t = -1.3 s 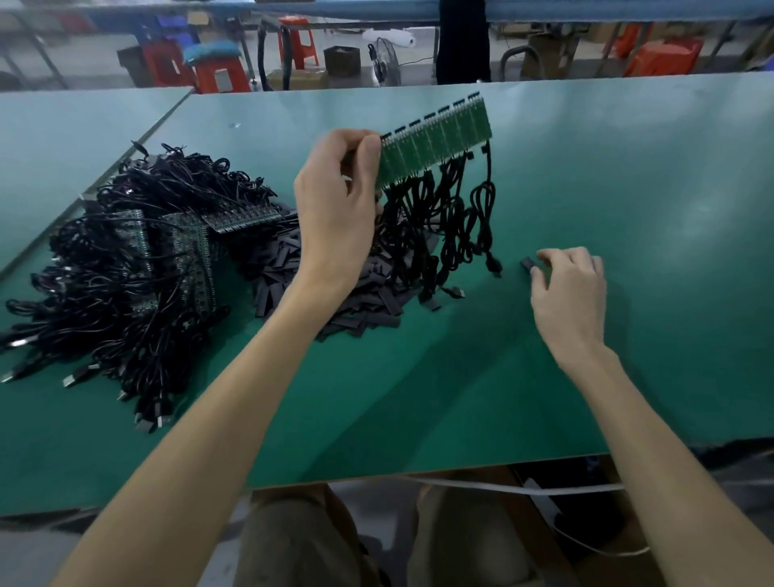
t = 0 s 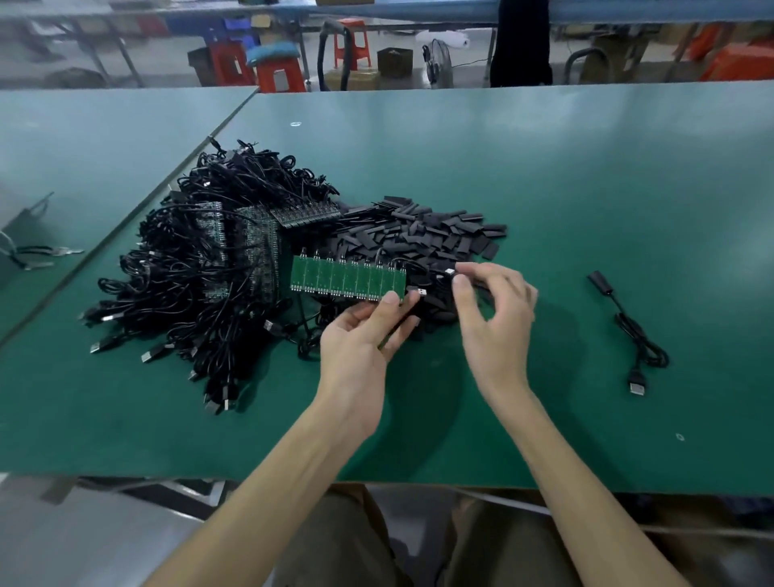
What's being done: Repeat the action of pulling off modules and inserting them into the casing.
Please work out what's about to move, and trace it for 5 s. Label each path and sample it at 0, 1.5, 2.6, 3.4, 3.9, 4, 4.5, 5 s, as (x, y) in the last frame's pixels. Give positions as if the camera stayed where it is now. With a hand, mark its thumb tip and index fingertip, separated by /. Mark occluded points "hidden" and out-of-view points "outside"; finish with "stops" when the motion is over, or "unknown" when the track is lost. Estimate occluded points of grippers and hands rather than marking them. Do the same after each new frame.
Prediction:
green circuit board strip with black cables: (348, 278) (390, 347) (398, 338) (372, 280) (369, 275) (376, 283) (320, 311) (276, 321)
black USB cable with small green module: hidden hidden (436, 326) (475, 314) (461, 310) (458, 313) (428, 318) (446, 317)
left hand: (397, 299)/(382, 307) (413, 333)/(390, 336) (410, 318)/(389, 322) (372, 290)/(367, 265) (375, 289)/(363, 241) (377, 306)/(382, 230) (413, 275)/(411, 275) (343, 232)/(341, 236)
right hand: (461, 278)/(457, 269) (417, 347)/(426, 349) (434, 336)/(439, 338) (488, 322)/(480, 316) (471, 320)/(463, 317) (464, 321)/(458, 319) (429, 335)/(426, 325) (459, 328)/(453, 318)

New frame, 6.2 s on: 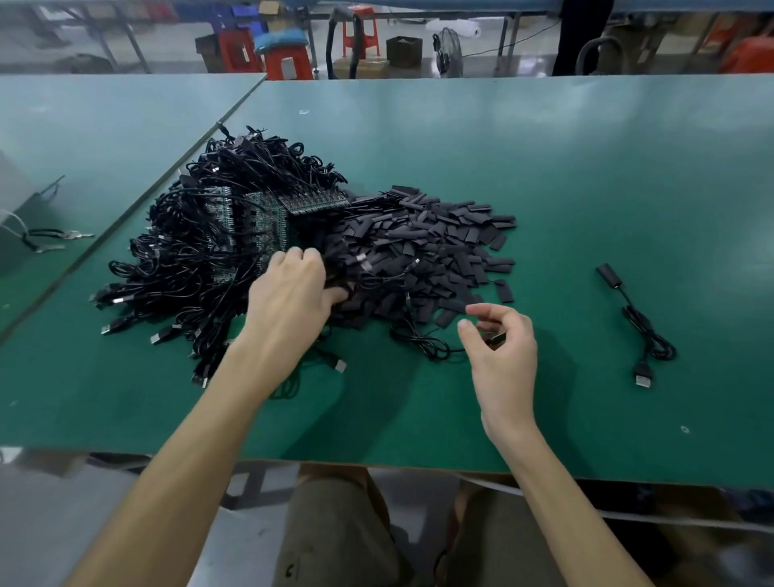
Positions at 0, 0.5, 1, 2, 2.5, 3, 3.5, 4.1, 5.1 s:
black USB cable with small green module: (435, 345) (436, 345) (463, 325) (436, 292) (432, 289) (428, 286) (434, 290) (442, 299) (444, 305)
flat black sleeve casing: hidden hidden hidden (457, 309) (465, 297) (464, 294) (465, 295) (466, 300) (466, 302)
left hand: (346, 287)/(314, 280) (308, 294)/(308, 259) (489, 334)/(476, 323) (427, 291)/(435, 309) (425, 286)/(430, 306) (420, 284)/(428, 305) (425, 287)/(431, 307) (431, 294)/(433, 319) (434, 300)/(429, 326)
right hand: (464, 320)/(469, 308) (460, 316)/(481, 297) (500, 304)/(469, 301) (443, 312)/(446, 302) (468, 287)/(461, 283) (477, 291)/(455, 279) (472, 296)/(462, 284) (468, 302)/(460, 288) (467, 304)/(458, 290)

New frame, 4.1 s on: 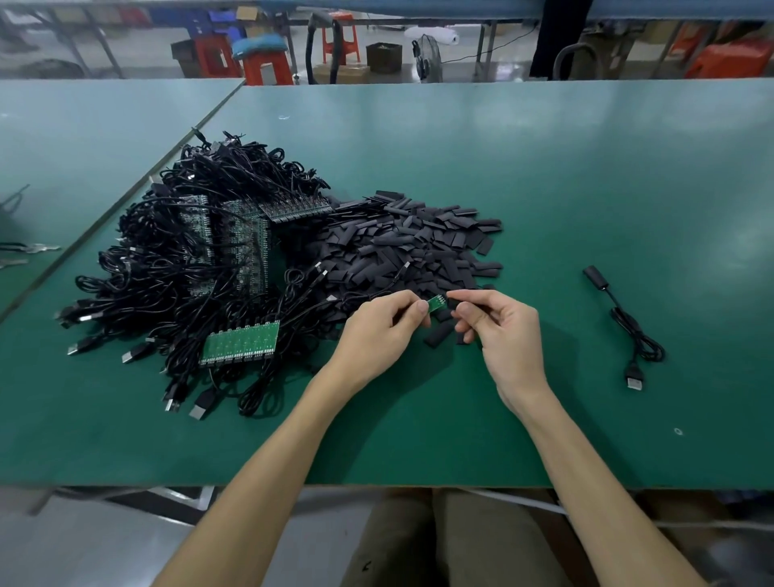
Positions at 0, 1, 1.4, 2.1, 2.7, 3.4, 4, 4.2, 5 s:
flat black sleeve casing: (457, 305) (457, 308) (456, 312) (449, 314) (453, 311) (449, 315) (451, 309) (445, 311) (440, 315)
left hand: (422, 301)/(425, 326) (425, 307)/(421, 334) (423, 310)/(419, 335) (411, 298)/(411, 328) (425, 318)/(426, 302) (412, 316)/(423, 311) (416, 306)/(424, 315) (408, 304)/(419, 315) (405, 309)/(416, 313)
right hand: (460, 307)/(451, 293) (459, 310)/(449, 296) (455, 313)/(439, 300) (438, 321)/(430, 302) (443, 317)/(441, 303) (441, 321)/(435, 311) (435, 315)/(439, 303) stops

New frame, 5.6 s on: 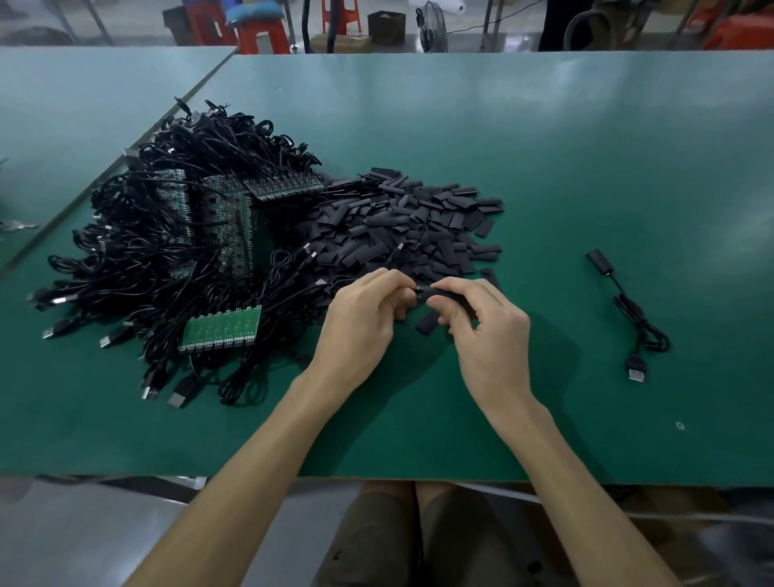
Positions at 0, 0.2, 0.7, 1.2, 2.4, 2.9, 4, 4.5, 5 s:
black USB cable with small green module: (418, 290) (419, 291) (422, 292) (421, 298) (424, 296) (425, 295) (431, 290) (506, 213) (576, 300)
flat black sleeve casing: (444, 297) (445, 296) (443, 295) (442, 303) (444, 300) (448, 289) (497, 269) (490, 258) (568, 254)
left hand: (396, 287)/(409, 296) (397, 290)/(410, 297) (412, 290)/(418, 294) (413, 294)/(418, 303) (420, 295)/(416, 297) (421, 298)/(422, 296) (419, 304)/(431, 270) (516, 206)/(512, 199) (586, 290)/(563, 290)
right hand: (437, 298)/(436, 286) (436, 297)/(438, 285) (434, 299)/(435, 283) (430, 307)/(431, 293) (428, 303)/(429, 289) (439, 292)/(449, 274) (487, 267)/(487, 259) (431, 305)/(428, 287) (430, 324)/(424, 300)

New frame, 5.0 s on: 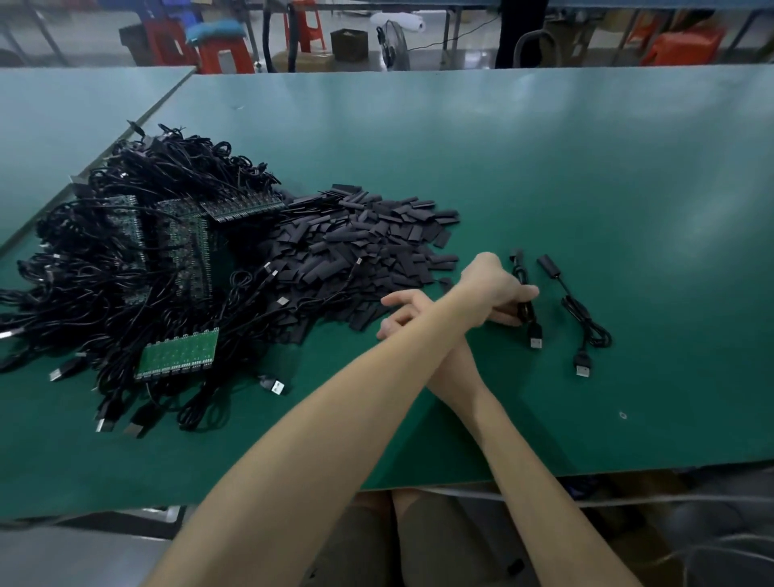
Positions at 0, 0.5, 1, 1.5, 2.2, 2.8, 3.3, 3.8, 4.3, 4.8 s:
green circuit board strip with black cables: (179, 353) (179, 353) (179, 353) (212, 349) (349, 351) (357, 357) (349, 364) (346, 366) (327, 375) (248, 388)
black USB cable with small green module: hidden hidden hidden hidden hidden hidden hidden (374, 324) (413, 289) (426, 280)
left hand: (536, 292)/(517, 294) (521, 266)/(517, 286) (251, 301)/(260, 288) (246, 329)/(246, 321) (371, 310)/(371, 309) (360, 327)/(367, 322) (367, 327)/(365, 324) (364, 325)/(364, 321) (324, 334)/(334, 331) (337, 321)/(340, 297)
right hand: (393, 334)/(386, 310) (404, 339)/(390, 321) (388, 317)/(386, 308) (385, 317)/(382, 309) (367, 335)/(362, 324) (370, 342)/(375, 332) (371, 341)/(376, 334) (371, 338)/(375, 332) (419, 296)/(416, 292) (443, 289)/(433, 288)

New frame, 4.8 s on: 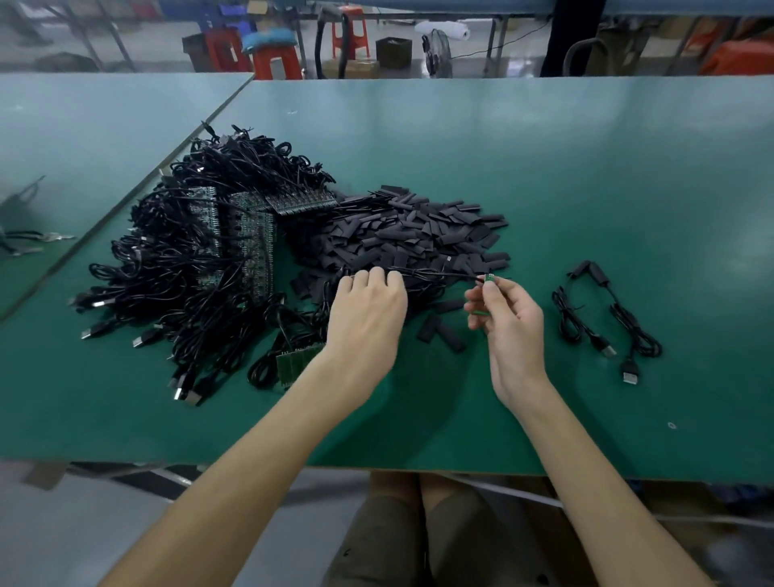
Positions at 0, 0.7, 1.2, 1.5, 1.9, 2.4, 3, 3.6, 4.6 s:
green circuit board strip with black cables: (302, 366) (271, 378) stops
black USB cable with small green module: (472, 278) (450, 287) (463, 283) (427, 258) (436, 268) (446, 297) (432, 283) (434, 286) (439, 288)
flat black sleeve casing: (451, 338) (451, 338) (451, 338) (447, 324) (449, 314) (477, 302) (464, 289) (469, 298) (466, 296)
left hand: (384, 311)/(389, 289) (433, 282)/(427, 268) (452, 276)/(455, 284) (415, 260)/(421, 264) (424, 266)/(429, 269) (471, 304)/(458, 302) (452, 281)/(443, 295) (451, 285)/(445, 299) (427, 274)/(422, 303)
right hand: (487, 288)/(477, 286) (470, 290)/(464, 276) (459, 293)/(475, 275) (423, 325)/(436, 313) (441, 318)/(441, 305) (462, 291)/(469, 283) (456, 292)/(457, 281) (452, 302)/(454, 285) (459, 299)/(461, 285)

